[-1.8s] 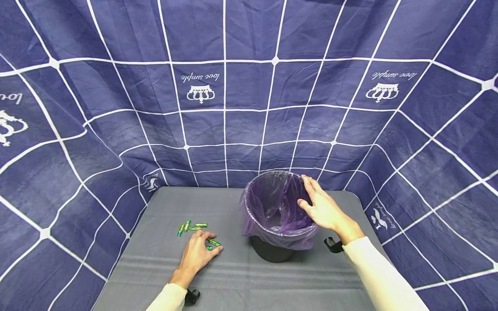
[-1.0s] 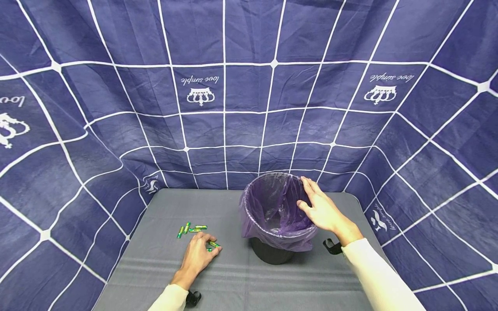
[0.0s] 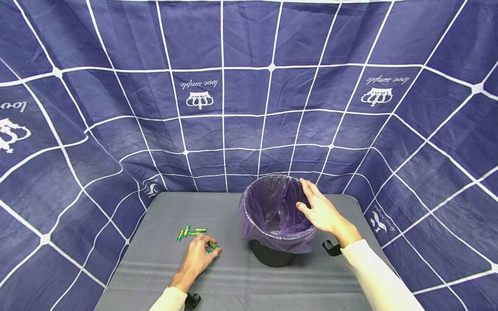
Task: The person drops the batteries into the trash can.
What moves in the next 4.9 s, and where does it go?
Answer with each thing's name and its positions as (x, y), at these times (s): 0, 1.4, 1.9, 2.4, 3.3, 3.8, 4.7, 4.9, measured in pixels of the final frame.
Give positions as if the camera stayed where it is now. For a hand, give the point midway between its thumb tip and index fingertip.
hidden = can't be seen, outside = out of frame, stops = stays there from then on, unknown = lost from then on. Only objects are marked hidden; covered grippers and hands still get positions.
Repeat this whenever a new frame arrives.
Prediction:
green and yellow battery: (213, 246) (220, 234) (226, 227) (231, 221) (237, 209) (247, 203) (263, 191) (263, 188)
left hand: (214, 251) (218, 238) (224, 231) (229, 224) (235, 213) (245, 205) (263, 194) (264, 192)

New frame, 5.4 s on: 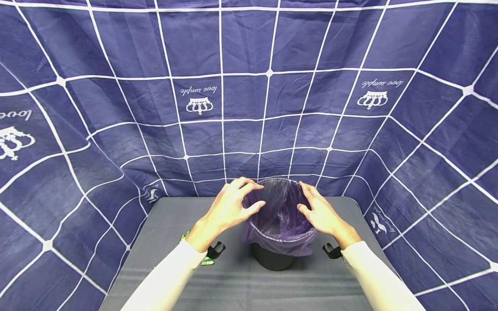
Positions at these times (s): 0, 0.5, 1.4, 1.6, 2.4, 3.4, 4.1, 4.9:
left hand: (261, 198) (248, 203) (227, 217) (223, 222) (213, 252) (207, 268) stops

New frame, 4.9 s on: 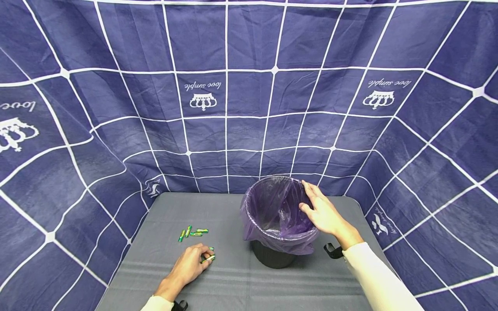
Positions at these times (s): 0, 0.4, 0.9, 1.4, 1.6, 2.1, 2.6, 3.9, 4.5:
green and yellow battery: (210, 258) (215, 252) (221, 246) (224, 236) (226, 232) (228, 224) (233, 206) (266, 181) (268, 181)
left hand: (207, 264) (212, 256) (218, 249) (222, 239) (223, 236) (227, 227) (231, 209) (265, 183) (268, 184)

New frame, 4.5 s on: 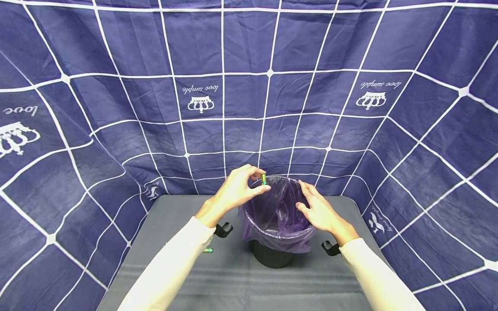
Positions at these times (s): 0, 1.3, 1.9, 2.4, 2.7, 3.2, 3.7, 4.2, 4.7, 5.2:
green and yellow battery: (207, 251) (207, 251) (207, 251) (207, 251) (207, 251) (210, 255) (207, 260) (208, 261) (210, 253) (221, 230)
left hand: (265, 183) (224, 203) (208, 233) (208, 249) (209, 255) (209, 262) (207, 267) (207, 267) (209, 257) (219, 234)

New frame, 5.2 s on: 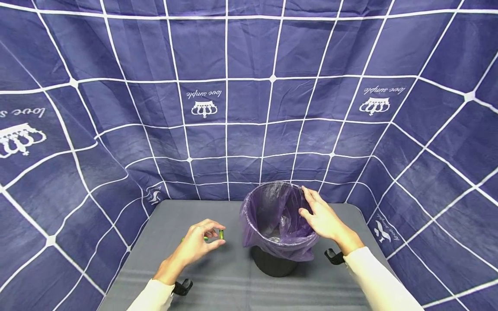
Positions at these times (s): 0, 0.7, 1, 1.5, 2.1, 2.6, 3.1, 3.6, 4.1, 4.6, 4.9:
green and yellow battery: (222, 234) (231, 208) (238, 200) (247, 187) (266, 183) hidden hidden hidden hidden hidden hidden
left hand: (220, 240) (231, 211) (238, 204) (250, 190) (268, 187) (265, 190) (248, 195) (224, 203) (200, 218) (184, 234) (180, 241)

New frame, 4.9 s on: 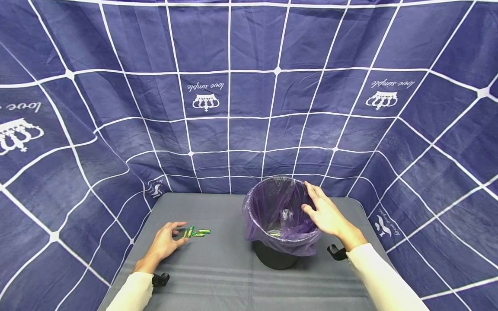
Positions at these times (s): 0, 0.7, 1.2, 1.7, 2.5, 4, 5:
green and yellow battery: (185, 235) (185, 235) (184, 236) (184, 238) (182, 240) (208, 207) (255, 178)
left hand: (182, 235) (181, 239) (180, 240) (180, 243) (177, 246) (205, 209) (256, 181)

